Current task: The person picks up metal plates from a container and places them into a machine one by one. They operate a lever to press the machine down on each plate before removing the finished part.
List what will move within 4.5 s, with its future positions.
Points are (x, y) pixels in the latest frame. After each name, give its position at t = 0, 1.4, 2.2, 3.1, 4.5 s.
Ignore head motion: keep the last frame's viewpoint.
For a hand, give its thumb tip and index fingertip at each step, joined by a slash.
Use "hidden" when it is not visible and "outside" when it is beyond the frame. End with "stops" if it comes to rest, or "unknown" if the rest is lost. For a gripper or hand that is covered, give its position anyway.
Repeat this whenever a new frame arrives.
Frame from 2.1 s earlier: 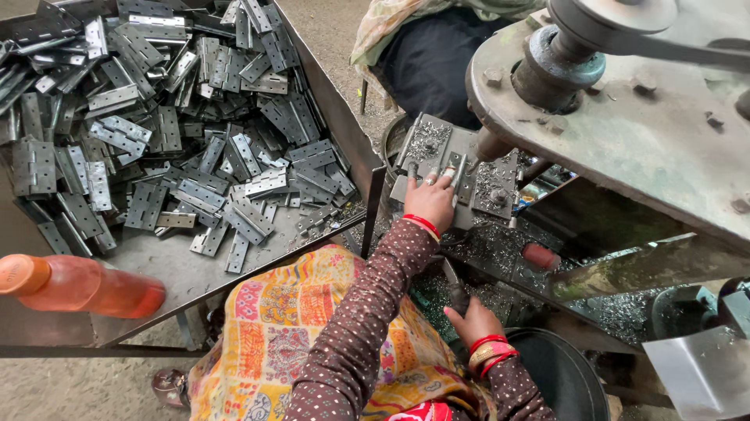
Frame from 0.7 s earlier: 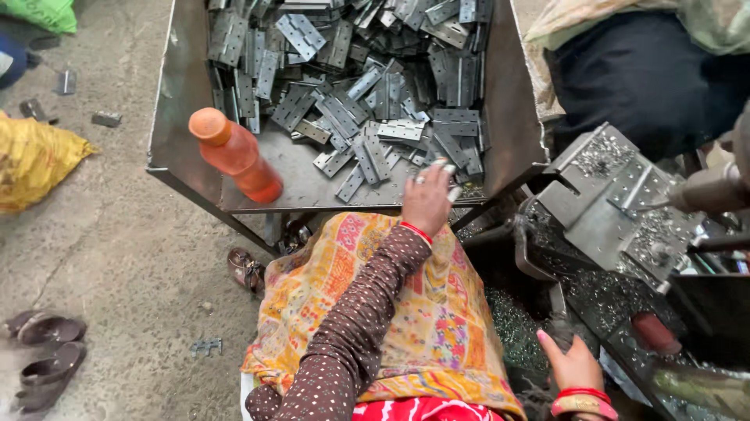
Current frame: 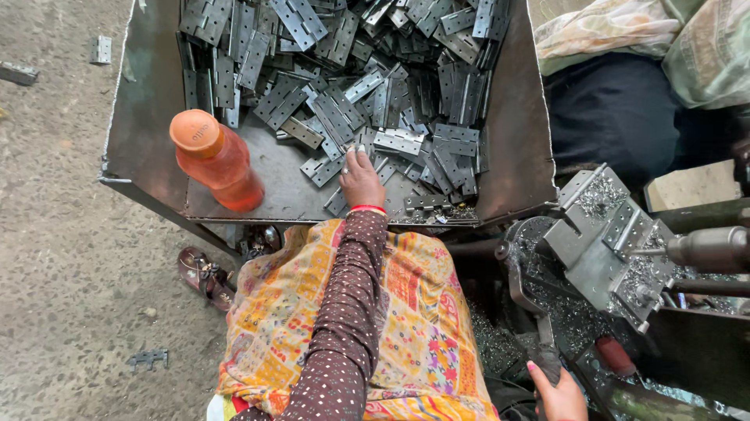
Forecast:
drill press lever handle: (545, 357) (532, 364) (506, 362) (504, 357) (522, 357)
steel hinge plate: (364, 152) (616, 300) (632, 274) (654, 265) (646, 250)
left hand: (366, 174)/(358, 152) (591, 323)/(587, 299) (606, 286)/(600, 276) (607, 285)/(605, 276) (607, 267)/(598, 265)
right hand: (529, 366)/(536, 374) (515, 369)/(528, 369) (496, 365)/(511, 370) (494, 360)/(508, 366) (507, 363)/(521, 370)

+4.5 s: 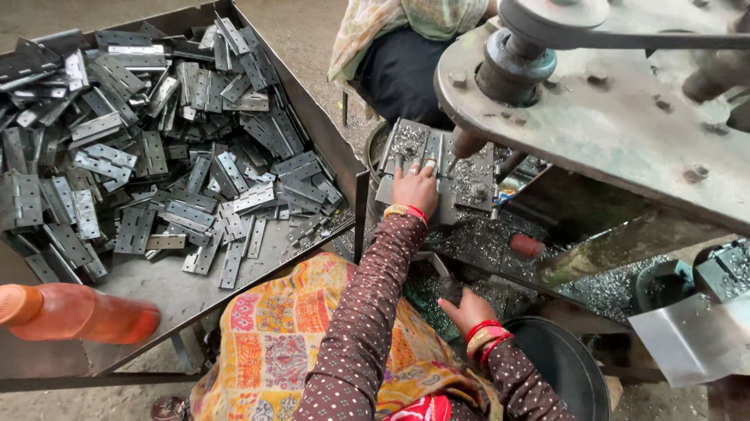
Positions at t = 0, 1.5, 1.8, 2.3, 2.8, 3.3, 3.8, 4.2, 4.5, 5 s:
drill press lever handle: (451, 289) (453, 290) (455, 293) (445, 305) (453, 297) (455, 292) (450, 296) (446, 299) (459, 299) (474, 286)
steel hinge plate: (438, 156) (439, 195) (437, 199) (442, 185) (447, 172) (446, 169) (444, 160) (442, 148) (450, 146) (450, 146)
brownish folded hinge: (166, 241) (166, 241) (166, 241) (166, 241) (166, 241) (166, 241) (166, 241) (166, 241) (166, 241) (151, 239)
left hand: (430, 184)/(430, 186) (432, 213)/(430, 190) (440, 218)/(426, 203) (433, 199)/(429, 187) (440, 189)/(437, 182) (436, 195)/(434, 191) (432, 195)/(430, 192) (437, 184)/(436, 182) (395, 217)/(396, 202) (211, 221)/(187, 227)
right hand: (440, 302)/(460, 300) (441, 300)/(458, 294) (442, 301)/(457, 296) (437, 309)/(453, 309) (442, 305)/(461, 301) (444, 306)/(465, 305) (441, 306)/(458, 303) (439, 305)/(455, 303) (440, 304)/(462, 302) (461, 302)/(466, 293)

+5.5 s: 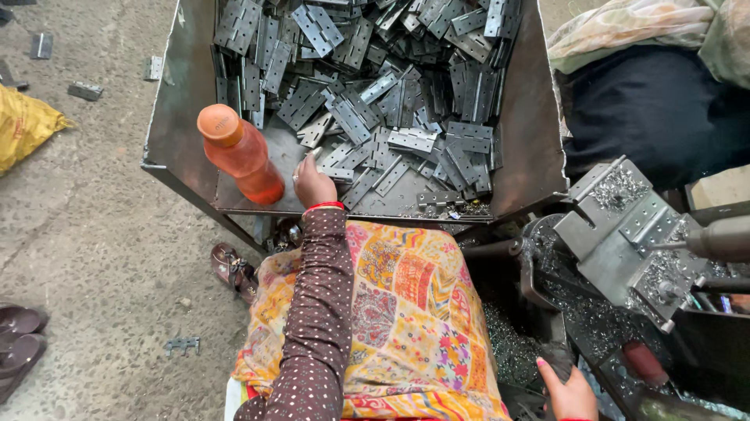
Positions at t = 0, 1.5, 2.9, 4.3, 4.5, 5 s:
drill press lever handle: (557, 357) (552, 358) (541, 360) (533, 363) (521, 365) (545, 361)
steel hinge plate: hidden (607, 273) (643, 259) (654, 237) (659, 234) (628, 300)
brownish folded hinge: (314, 131) (351, 157) stops
left hand: (315, 172)/(315, 157) (612, 249)/(610, 232) (612, 280)/(609, 273) (626, 262)/(619, 260) (628, 257)/(620, 257) (602, 318)/(615, 301)
right hand: (538, 362)/(547, 370) (537, 362)/(551, 369) (526, 366)/(548, 377) (519, 368)/(534, 378) (510, 367)/(526, 373) (529, 366)/(544, 372)

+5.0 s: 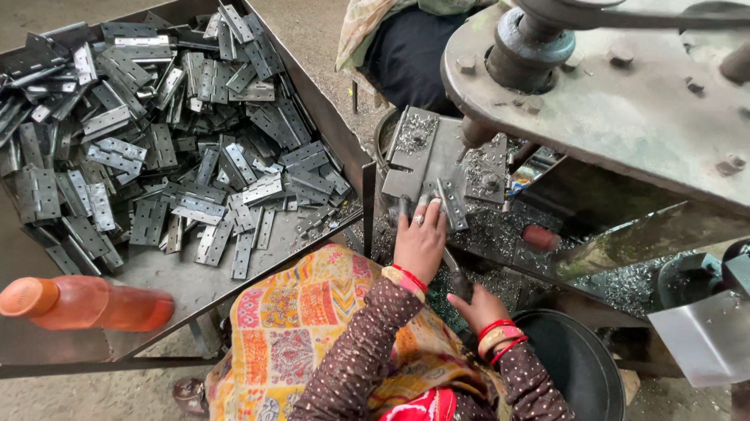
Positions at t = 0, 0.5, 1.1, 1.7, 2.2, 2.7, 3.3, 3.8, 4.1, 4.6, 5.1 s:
steel hinge plate: (446, 205) (430, 178) (448, 180) (445, 177) (445, 167) (446, 172) (453, 164) (455, 159) (454, 151) (450, 139) (455, 139)
left hand: (439, 229)/(440, 210) (450, 202)/(449, 195) (446, 200)/(440, 190) (444, 197)/(438, 190) (443, 191)/(437, 184) (442, 195)/(434, 185) (443, 185)/(442, 182) (442, 193)/(441, 188) (443, 183)/(442, 181) (441, 179)/(439, 180) (436, 198)/(432, 193)

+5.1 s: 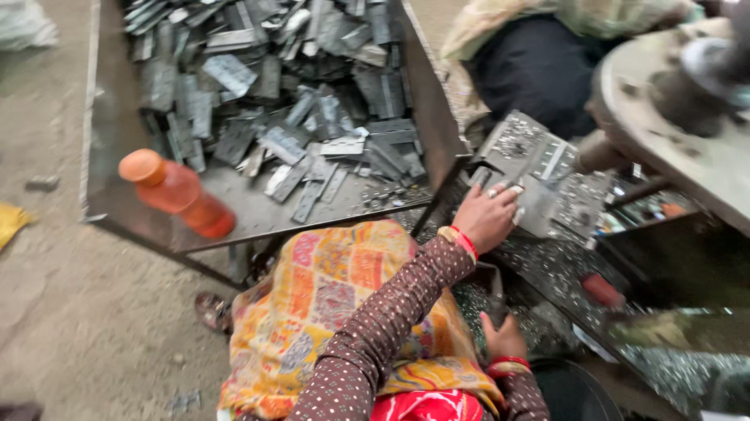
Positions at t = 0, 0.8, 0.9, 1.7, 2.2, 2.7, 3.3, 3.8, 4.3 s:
drill press lever handle: (497, 309) (516, 305) (516, 305) (507, 310) (507, 308) (502, 313) (504, 316) (504, 319) (495, 325)
steel hinge plate: (307, 201) (308, 199) (309, 197) (514, 199) (539, 207) (542, 199) (540, 203) (549, 199) (550, 193)
left hand: (518, 214)/(515, 208) (304, 201)/(306, 203) (301, 201)/(303, 203) (493, 204)/(499, 185) (529, 228)/(518, 216) (524, 220)/(517, 213) (520, 216)/(517, 210) (523, 221)/(521, 213) (526, 218)/(523, 214)
right hand: (483, 316)/(502, 317) (502, 311)/(512, 319) (502, 312)/(512, 318) (493, 316)/(508, 316) (491, 314)/(507, 313) (489, 319)/(509, 324) (491, 323)/(511, 326) (490, 326)/(512, 334) (484, 327)/(501, 330)

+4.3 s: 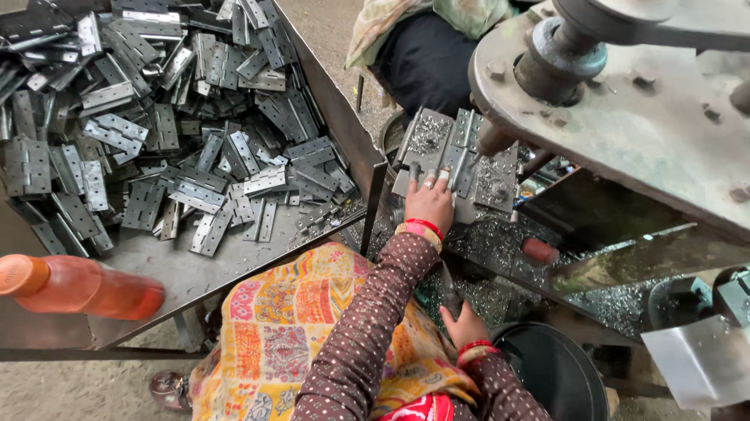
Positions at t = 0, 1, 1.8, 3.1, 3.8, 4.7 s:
drill press lever handle: (451, 302) (443, 304) (455, 286) (445, 299) (450, 297) (453, 297)
steel hinge plate: (459, 171) (455, 149) (451, 213) (450, 176) (454, 171) (460, 171)
left hand: (448, 197)/(446, 194) (450, 179)/(450, 177) (455, 222)/(457, 214) (446, 197)/(442, 190) (447, 188)/(443, 185) (449, 197)/(446, 192)

